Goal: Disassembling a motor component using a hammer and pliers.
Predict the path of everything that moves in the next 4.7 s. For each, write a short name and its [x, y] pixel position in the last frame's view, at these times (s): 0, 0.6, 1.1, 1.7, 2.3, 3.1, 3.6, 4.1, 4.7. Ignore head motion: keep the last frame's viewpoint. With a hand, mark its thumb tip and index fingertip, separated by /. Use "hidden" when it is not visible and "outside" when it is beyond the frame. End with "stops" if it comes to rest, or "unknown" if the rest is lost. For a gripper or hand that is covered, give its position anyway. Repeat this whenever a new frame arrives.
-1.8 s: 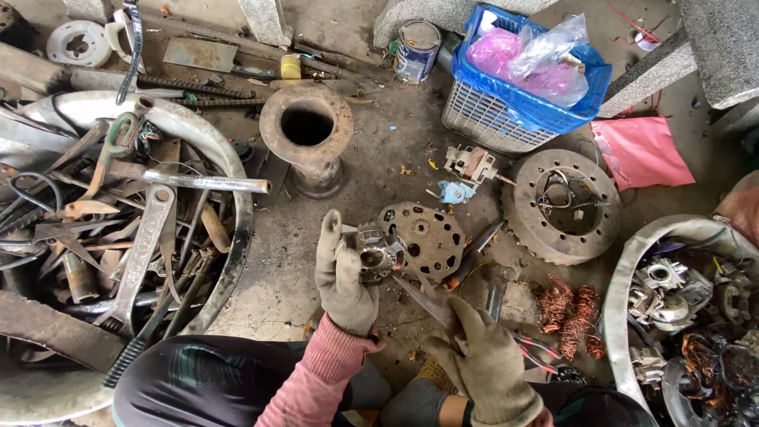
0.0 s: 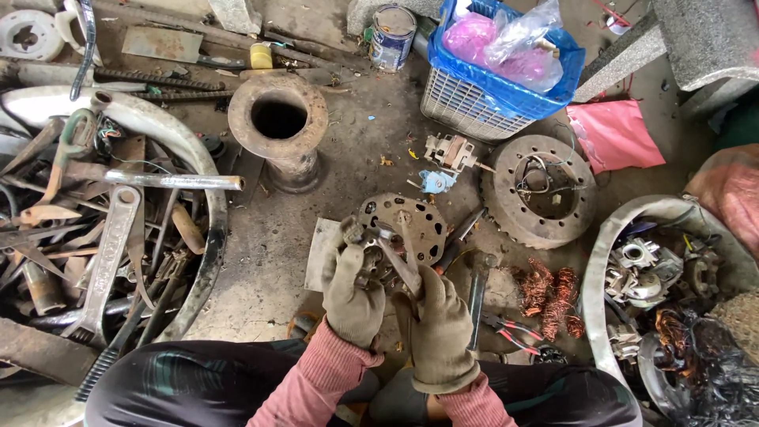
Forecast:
small metal motor component with copper windings: [375, 256] [382, 267] [391, 265] [383, 259] [386, 262] [363, 250] [347, 230] [345, 232] [351, 245]
large rusty scissors: [407, 273] [413, 289] [421, 295] [461, 293] [464, 289] [505, 273] [440, 270] [402, 262] [397, 281]
left hand: [354, 256]/[352, 223] [360, 264]/[377, 255] [380, 268]/[392, 257] [367, 233]/[382, 227] [379, 241]/[386, 235] [341, 228]/[357, 221] [324, 224]/[331, 197] [302, 235]/[312, 200] [323, 223]/[333, 225]
right hand: [398, 292]/[423, 265] [389, 325]/[393, 310] [399, 343]/[393, 323] [481, 330]/[494, 272] [485, 328]/[496, 273] [496, 304]/[519, 297] [429, 301]/[450, 264] [395, 287]/[418, 262] [397, 304]/[402, 310]

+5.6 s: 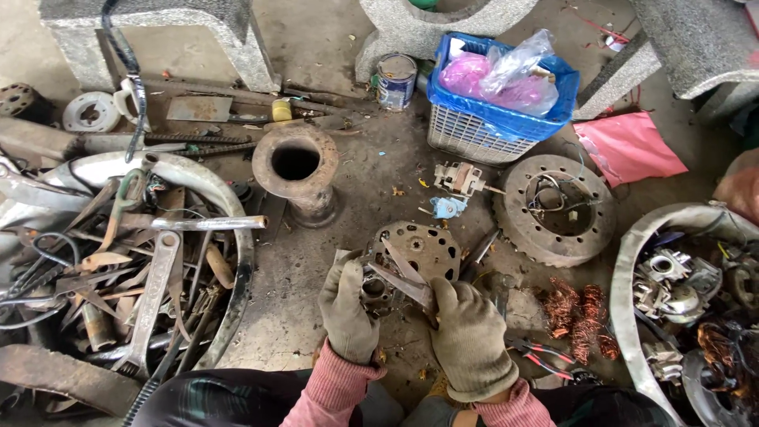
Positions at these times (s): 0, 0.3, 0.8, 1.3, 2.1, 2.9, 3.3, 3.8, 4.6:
small metal motor component with copper windings: [376, 287] [377, 287] [371, 285] [406, 297] [389, 292] [389, 294] [400, 296] [400, 293] [407, 301]
large rusty scissors: [414, 287] [414, 297] [459, 284] [497, 264] [438, 297] [429, 307] [436, 314] [466, 295] [438, 298]
left hand: [350, 266]/[360, 265] [353, 270]/[363, 264] [350, 272]/[357, 272] [392, 282]/[397, 271] [365, 270]/[383, 268] [376, 288]/[380, 277] [396, 309]/[383, 289] [383, 287]/[395, 282] [386, 277]/[397, 278]
right hand: [411, 309]/[439, 284] [415, 314]/[424, 306] [426, 320]/[421, 309] [436, 304]/[453, 275] [439, 314]/[462, 281] [422, 341]/[426, 333] [432, 363]/[424, 362] [451, 353]/[455, 338] [442, 317]/[456, 294]

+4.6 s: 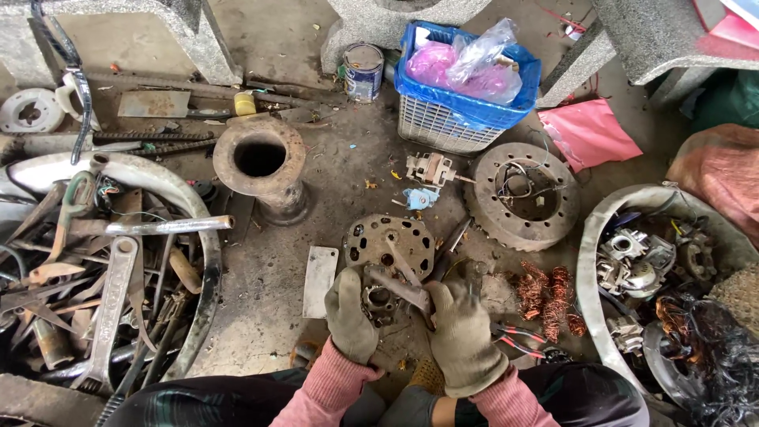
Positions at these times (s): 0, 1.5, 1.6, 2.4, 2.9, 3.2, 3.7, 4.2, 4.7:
small metal motor component with copper windings: [379, 298] [346, 274] [348, 274] [356, 277] [356, 278] [349, 278] [354, 274] [346, 276] [338, 270]
large rusty scissors: [410, 292] [430, 319] [429, 323] [414, 319] [415, 326] [409, 336] [420, 317] [416, 314] [416, 302]
left hand: [357, 275]/[368, 274] [322, 260]/[331, 236] [326, 256]/[330, 236] [336, 259]/[332, 241] [339, 263]/[337, 249] [325, 259]/[325, 245] [333, 260]/[330, 243] [322, 259]/[331, 254] [312, 251]/[320, 248]
right hand: [416, 311]/[428, 287] [433, 350]/[452, 303] [432, 352]/[449, 304] [426, 344]/[435, 308] [428, 345]/[438, 328] [413, 368]/[423, 368] [434, 340]/[456, 323] [433, 333]/[454, 332] [413, 351]/[416, 348]

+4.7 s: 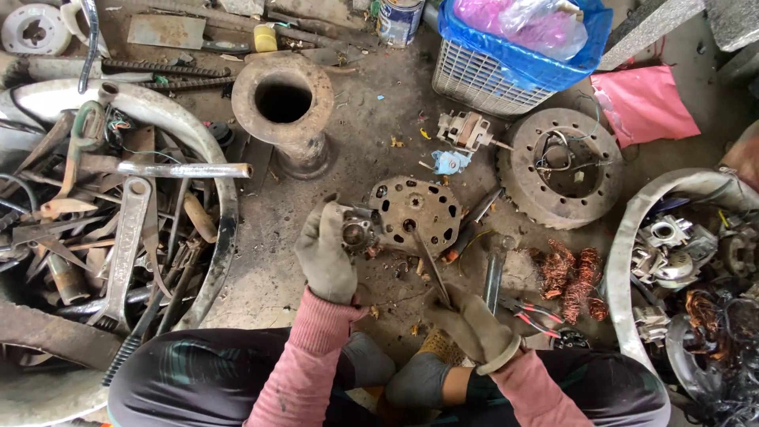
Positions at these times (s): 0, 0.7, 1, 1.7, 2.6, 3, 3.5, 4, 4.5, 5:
small metal motor component with copper windings: [358, 231] [367, 235] [368, 235] [346, 230] [381, 243] [350, 225] [375, 246] [350, 233] [366, 232] [341, 227]
large rusty scissors: [434, 273] [429, 282] [430, 277] [487, 232] [453, 281] [428, 267] [459, 242] [446, 277] [434, 270] [411, 254]
left hand: [333, 209]/[341, 206] [338, 233]/[331, 205] [343, 243]/[338, 220] [324, 222]/[349, 214] [375, 236]/[371, 209] [346, 226]/[341, 211] [363, 234]/[355, 234] [308, 217]/[333, 186] [344, 220]/[337, 197] [307, 216]/[308, 202]
right hand: [426, 322]/[429, 318] [427, 314]/[447, 276] [442, 287]/[457, 284] [474, 261]/[474, 250] [478, 293]/[480, 260] [449, 283]/[460, 292] [454, 231]/[445, 229] [454, 304]/[472, 256] [461, 298]/[476, 267] [428, 270]/[437, 281]

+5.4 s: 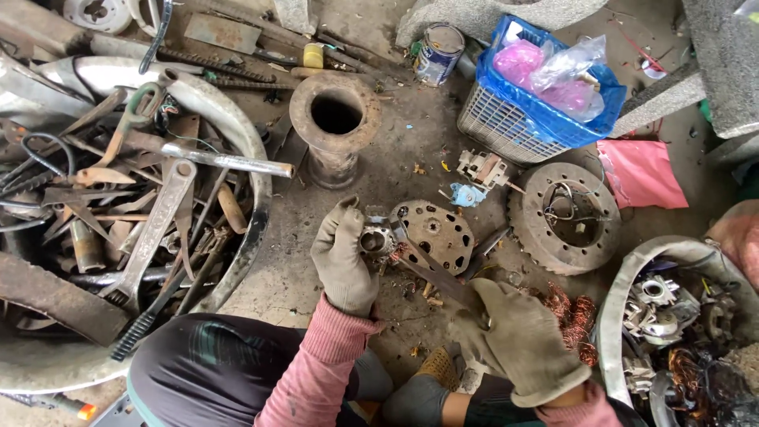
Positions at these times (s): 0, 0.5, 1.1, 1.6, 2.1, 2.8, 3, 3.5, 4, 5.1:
small metal motor component with copper windings: [378, 241] [381, 237] [385, 243] [394, 240] [405, 246] [391, 241] [384, 238] [389, 241] [398, 244] [410, 248]
large rusty scissors: [445, 281] [454, 277] [498, 206] [472, 296] [461, 290] [446, 279] [433, 285] [451, 282] [451, 299] hidden
left hand: [350, 215]/[354, 206] [360, 238]/[361, 227] [327, 215]/[354, 212] [357, 212]/[372, 195] [380, 225]/[391, 232] [364, 223]/[379, 231] [353, 218]/[365, 225] [361, 213]/[371, 208] [375, 219]/[383, 218] [397, 231]/[400, 217]
right hand: [456, 308]/[469, 309] [473, 305]/[495, 294] [488, 249]/[508, 241] [487, 323]/[501, 280] [481, 319]/[497, 280] [465, 308]/[475, 322] [444, 312]/[444, 329] [469, 311]/[497, 288] [467, 321]/[482, 331] [434, 357]/[430, 318]

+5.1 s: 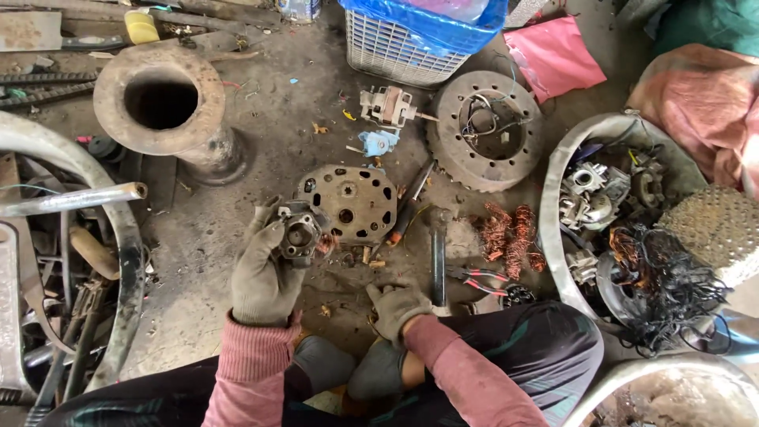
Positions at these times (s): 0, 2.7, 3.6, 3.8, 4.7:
small metal motor component with copper windings: [301, 232] [214, 282] [258, 285] [257, 280] [311, 299]
red-handled pliers: [479, 279] hidden [337, 296] [344, 280] [347, 369]
left hand: [275, 221]/[281, 201] [177, 297]/[132, 228] [252, 301]/[181, 244] [256, 288]/[197, 238] [277, 256]/[331, 247]

